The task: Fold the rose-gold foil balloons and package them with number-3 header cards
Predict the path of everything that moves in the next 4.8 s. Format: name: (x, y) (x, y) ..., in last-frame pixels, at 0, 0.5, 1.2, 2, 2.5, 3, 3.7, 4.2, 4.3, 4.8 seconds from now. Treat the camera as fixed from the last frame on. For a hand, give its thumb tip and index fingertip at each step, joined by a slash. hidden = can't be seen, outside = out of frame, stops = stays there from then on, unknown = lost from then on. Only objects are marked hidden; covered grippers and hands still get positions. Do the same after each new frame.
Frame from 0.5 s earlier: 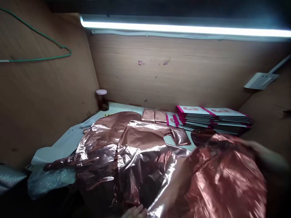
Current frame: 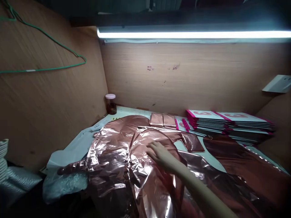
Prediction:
rose-gold foil balloon: (155, 173) (161, 192) (158, 167) (154, 166) (154, 164) (155, 192) (160, 180) (167, 211) (166, 201) (173, 202)
right hand: (147, 153)/(145, 150) (178, 186)/(167, 171) (177, 165)/(180, 173) (175, 167)/(177, 173) (176, 186)/(165, 176) unknown

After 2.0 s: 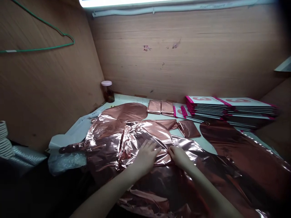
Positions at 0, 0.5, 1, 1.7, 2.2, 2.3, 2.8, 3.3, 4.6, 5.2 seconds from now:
rose-gold foil balloon: (148, 148) (147, 146) (146, 168) (152, 160) (155, 183) (155, 175) (162, 177) (159, 174) (159, 185) (146, 184)
left hand: (153, 155)/(158, 148) (155, 174)/(156, 148) (126, 165)/(127, 164) (130, 154)/(126, 154) (125, 176)/(125, 177) (125, 168)/(124, 171) (154, 180)/(154, 161) (156, 189)/(151, 161) (149, 162)/(148, 152) (135, 207)/(145, 198)
right hand: (168, 149)/(169, 155) (167, 165)/(157, 157) unknown

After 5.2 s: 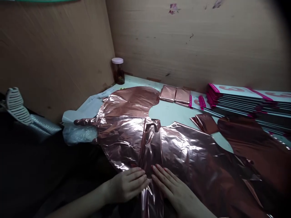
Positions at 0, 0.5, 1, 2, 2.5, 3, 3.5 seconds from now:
rose-gold foil balloon: (151, 167) (154, 151) (153, 148) (160, 154) (159, 143) (161, 144) (164, 146)
left hand: (140, 184)/(150, 179) (141, 161)/(140, 151) (148, 170)/(156, 151) (150, 158)/(147, 160) (148, 147)/(147, 145) (150, 147)/(153, 144) (159, 146)/(165, 141)
right hand: (168, 196)/(152, 177) (160, 157)/(160, 162) (157, 159)/(154, 144) (162, 164)/(159, 160) (167, 153)/(169, 150) (156, 146)/(159, 135) (158, 149)/(166, 140)

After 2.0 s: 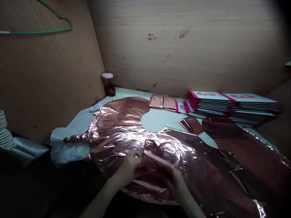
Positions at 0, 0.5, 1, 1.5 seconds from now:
rose-gold foil balloon: (156, 160) (154, 150) (156, 150) (159, 152)
left hand: (147, 165)/(144, 169) (144, 155)/(143, 153) (146, 155)/(148, 151) (154, 153)/(159, 147)
right hand: (159, 169)/(156, 167) (162, 159)/(164, 155) (152, 153)/(153, 141) (154, 155)/(160, 146)

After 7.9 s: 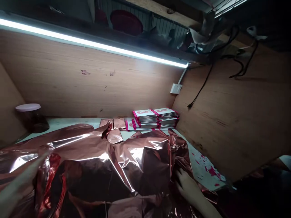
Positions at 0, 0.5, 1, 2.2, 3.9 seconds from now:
rose-gold foil balloon: (111, 173) (115, 177) (120, 182) (117, 173) (117, 183)

